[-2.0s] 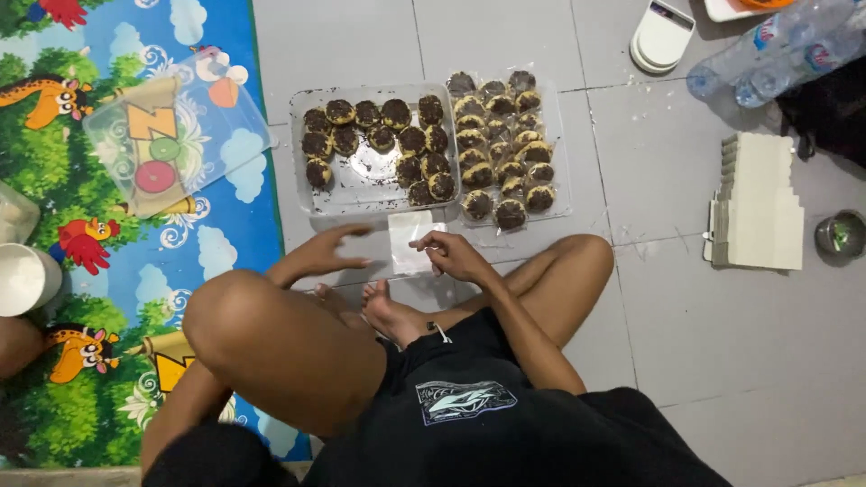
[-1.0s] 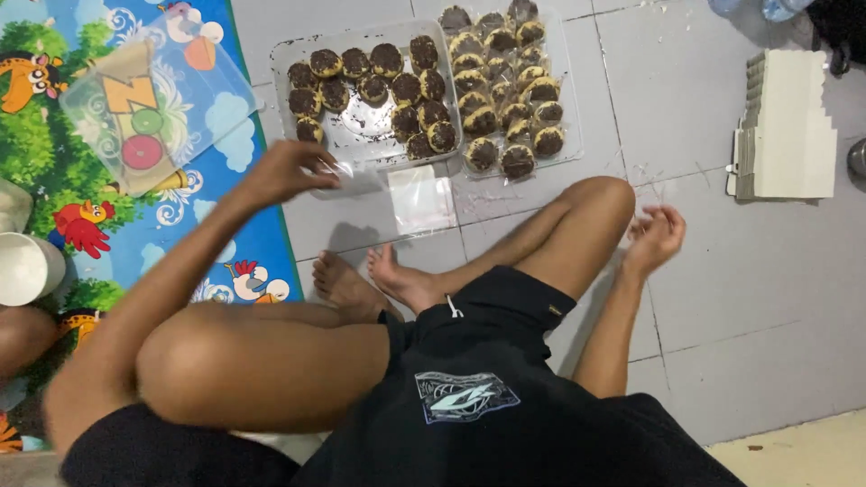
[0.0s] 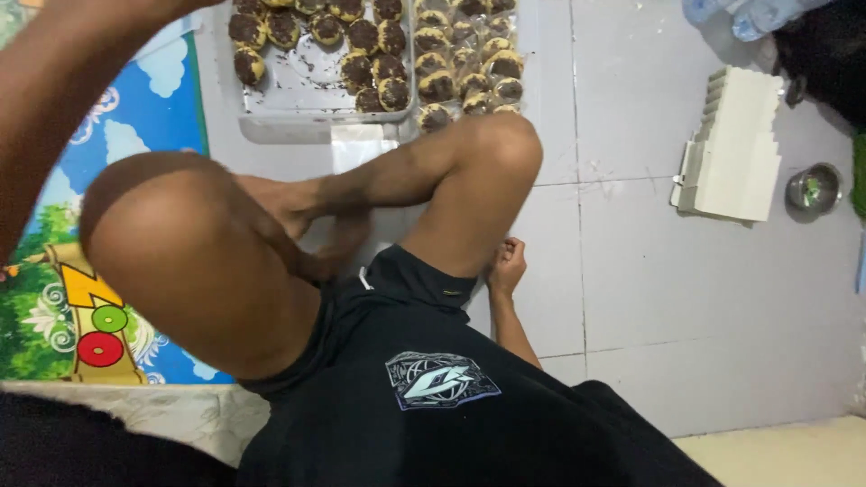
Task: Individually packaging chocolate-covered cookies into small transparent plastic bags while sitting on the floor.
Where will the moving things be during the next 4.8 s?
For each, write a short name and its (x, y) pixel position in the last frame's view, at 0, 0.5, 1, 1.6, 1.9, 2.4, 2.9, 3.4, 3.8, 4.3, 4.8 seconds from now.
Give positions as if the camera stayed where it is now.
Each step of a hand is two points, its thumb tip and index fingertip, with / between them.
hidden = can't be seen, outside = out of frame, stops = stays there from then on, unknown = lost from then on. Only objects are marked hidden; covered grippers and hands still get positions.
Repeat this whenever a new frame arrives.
small transparent plastic bag: (280, 117) (288, 115) (267, 122) (324, 205) (318, 194) (339, 169) (342, 176) (345, 187) (338, 185) (333, 172) (333, 172)
right hand: (503, 246)/(506, 242) (502, 250)/(503, 247) (455, 254)/(453, 250) (492, 247)/(486, 239) (533, 242)/(526, 235) (388, 154)/(391, 130) (342, 184)/(348, 168) (352, 196)/(347, 181) (362, 185)/(351, 171) (346, 179)/(335, 170) (344, 186)/(330, 170)

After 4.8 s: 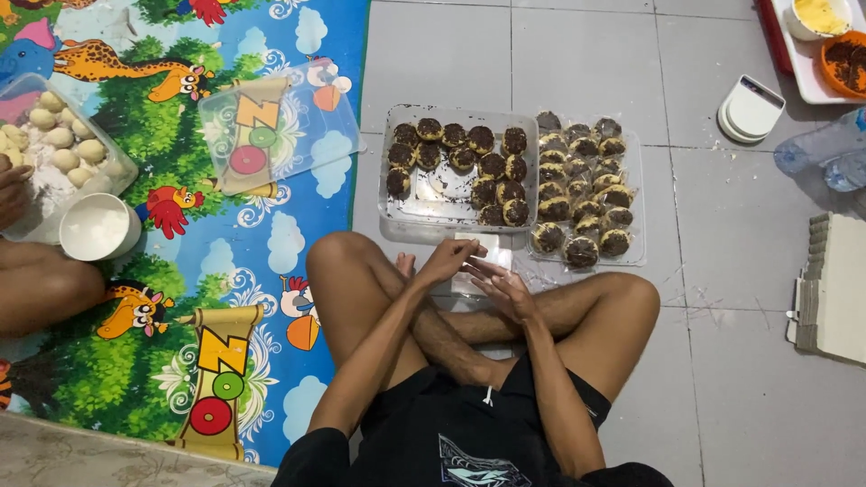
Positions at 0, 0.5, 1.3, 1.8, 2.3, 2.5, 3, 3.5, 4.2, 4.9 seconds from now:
small transparent plastic bag: (476, 262) (476, 261) (474, 261) (473, 260) (481, 258) (489, 250) (481, 254) stops
left hand: (481, 240)/(487, 249) (480, 237)/(485, 245) (475, 240)/(476, 242) (473, 238)/(473, 241) (482, 241)/(483, 238) (493, 248)/(481, 223) (487, 233)/(478, 226) (476, 232)/(472, 233) (491, 240)/(486, 234) (491, 242)/(485, 237)
right hand: (491, 276)/(474, 260) (504, 269)/(486, 246) (502, 268)/(480, 254) (493, 270)/(482, 258) (492, 271)/(481, 260) (527, 263)/(498, 248) (504, 268)/(483, 256) (463, 284)/(464, 264) (467, 279)/(464, 261) (465, 276)/(465, 259)

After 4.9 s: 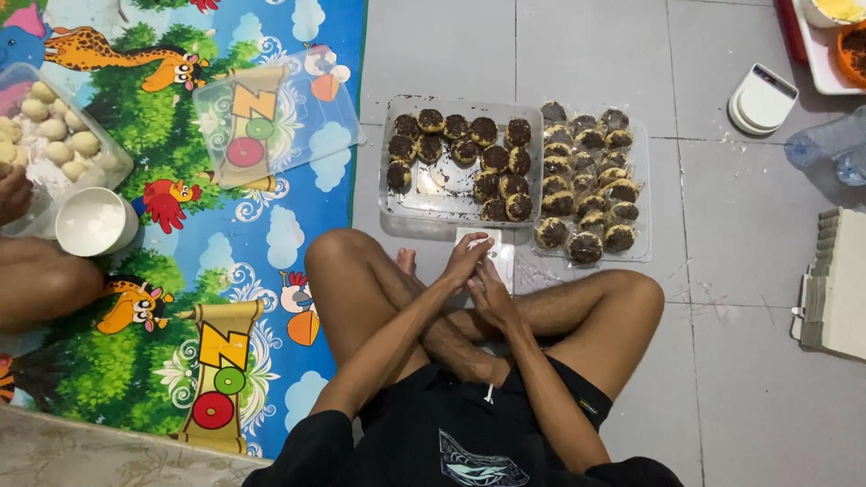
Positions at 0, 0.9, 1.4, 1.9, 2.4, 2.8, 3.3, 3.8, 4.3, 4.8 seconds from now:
small transparent plastic bag: (482, 254) (480, 257) (479, 256) (477, 258) (479, 257) (480, 257) (477, 258) (429, 196) (391, 162) (374, 162)
left hand: (494, 241)/(488, 235) (490, 234)/(486, 229) (488, 234)/(482, 229) (481, 231)/(478, 226) (486, 233)/(485, 228) (484, 231)/(479, 231) (481, 228)/(477, 229) (421, 179)/(423, 177) (366, 150)/(375, 143) (345, 152)/(351, 145)
right hand: (467, 277)/(467, 258) (467, 279)/(461, 260) (467, 279)/(463, 261) (467, 280)/(462, 259) (467, 281)/(463, 262) (466, 284)/(462, 264) (468, 282)/(463, 265) (488, 283)/(483, 268) (482, 215)/(485, 205) (493, 186)/(505, 166)

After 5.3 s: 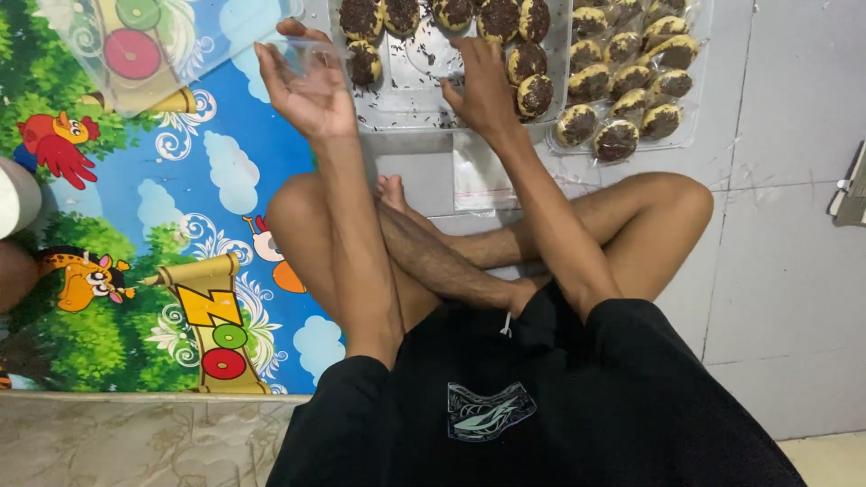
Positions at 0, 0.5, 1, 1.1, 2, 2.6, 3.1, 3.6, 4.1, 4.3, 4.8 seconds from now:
small transparent plastic bag: (309, 65) (310, 64) (318, 59) (325, 60) (348, 62) (376, 74) (447, 98) (438, 94) (446, 98) (455, 98) (470, 100)
chocolate-covered cookie: (363, 65) (363, 65) (366, 70) (365, 71) (427, 84) (480, 95) (486, 176) (476, 164) (483, 143) (486, 146) (490, 140)
left hand: (260, 58)/(266, 48) (262, 53)/(268, 47) (271, 46)/(272, 42) (278, 45)/(280, 41) (307, 42)/(313, 35) (342, 57)/(349, 37) (400, 75)/(424, 49) (410, 75)/(423, 39) (408, 73)/(422, 25) (410, 72)/(425, 20) (436, 66)/(438, 19)
right hand: (439, 83)/(445, 45) (381, 96)/(375, 41) (368, 90)/(365, 45) (364, 90)/(360, 46) (382, 118)/(363, 61) (462, 126)/(490, 81) (481, 200)/(506, 153) (470, 190)/(496, 141) (473, 167)/(509, 123) (477, 167)/(511, 123) (475, 160)/(521, 121)

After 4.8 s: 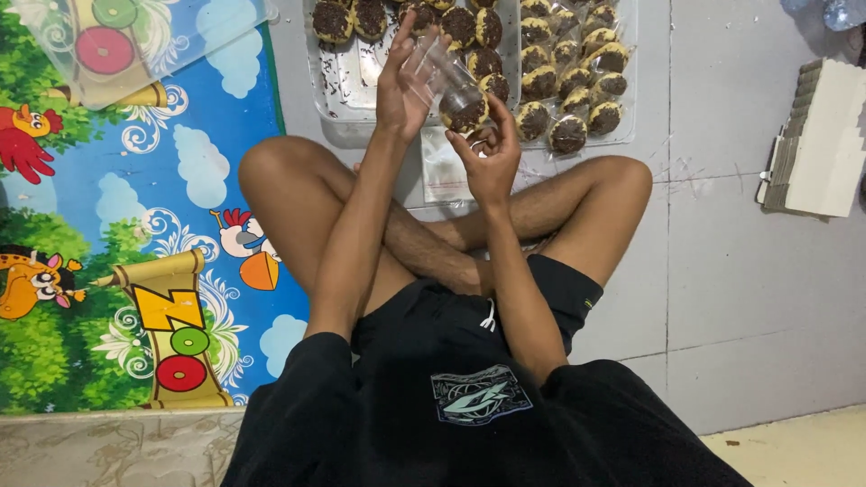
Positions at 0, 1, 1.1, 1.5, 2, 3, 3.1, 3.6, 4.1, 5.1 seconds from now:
small transparent plastic bag: (444, 78) (453, 89) (454, 89) (461, 91) (453, 84) (453, 77) (459, 73) (475, 84) (461, 75) (418, 50)
chocolate-covered cookie: (464, 110) (453, 102) (452, 99) (458, 90) (447, 77) (445, 72) (455, 67) (469, 85) (444, 74) (414, 50)
left hand: (413, 46)/(412, 12) (439, 58)/(439, 32) (438, 60)/(438, 34) (448, 69)/(447, 40) (455, 73)/(460, 57) (461, 82)/(456, 66) (465, 83)/(451, 51) (458, 77)/(465, 60) (441, 69)/(449, 46) (401, 47)/(406, 12)
right hand: (451, 132)/(491, 95) (446, 126)/(479, 101) (446, 124)/(478, 98) (461, 118)/(478, 107) (463, 119)/(470, 103) (452, 130)/(473, 86) (460, 124)/(483, 83) (499, 107)/(513, 68) (525, 72)/(524, 42) (501, 126)/(511, 113)

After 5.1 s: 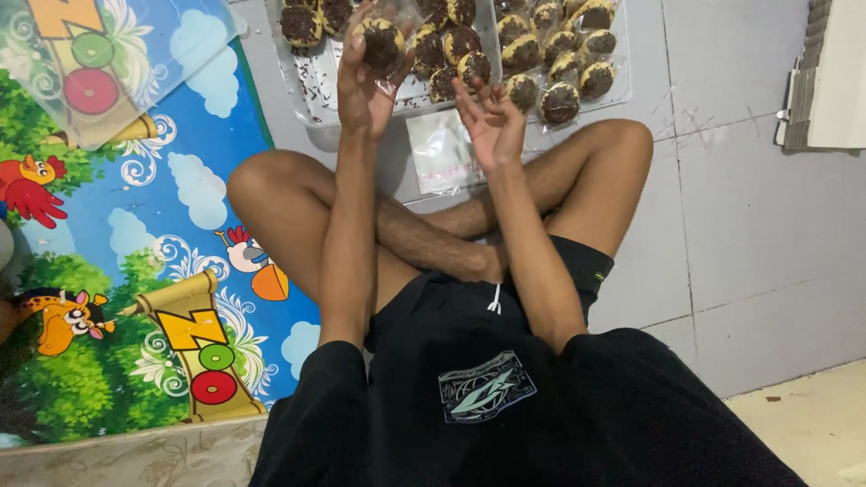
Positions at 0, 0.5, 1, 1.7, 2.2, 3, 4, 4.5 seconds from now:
small transparent plastic bag: (384, 43) (384, 46) (390, 45) (392, 49) (388, 52) (431, 65) (468, 83) (463, 98)
chocolate-covered cookie: (380, 43) (380, 45) (386, 44) (390, 48) (386, 51) (422, 65) (467, 89) (460, 104)
left hand: (365, 44)/(367, 5) (366, 44)/(364, 10) (370, 46)/(364, 9) (373, 47)/(365, 10) (370, 49)/(372, 19) (407, 59)/(415, 29) (437, 65)/(449, 60) (453, 73)/(456, 74)
right hand: (484, 107)/(492, 92) (489, 122)/(472, 116) (523, 124)/(496, 123) (485, 119)/(505, 79) (475, 127)/(499, 94) (456, 95)/(457, 82) (497, 77)/(494, 73) (494, 88)/(491, 84)

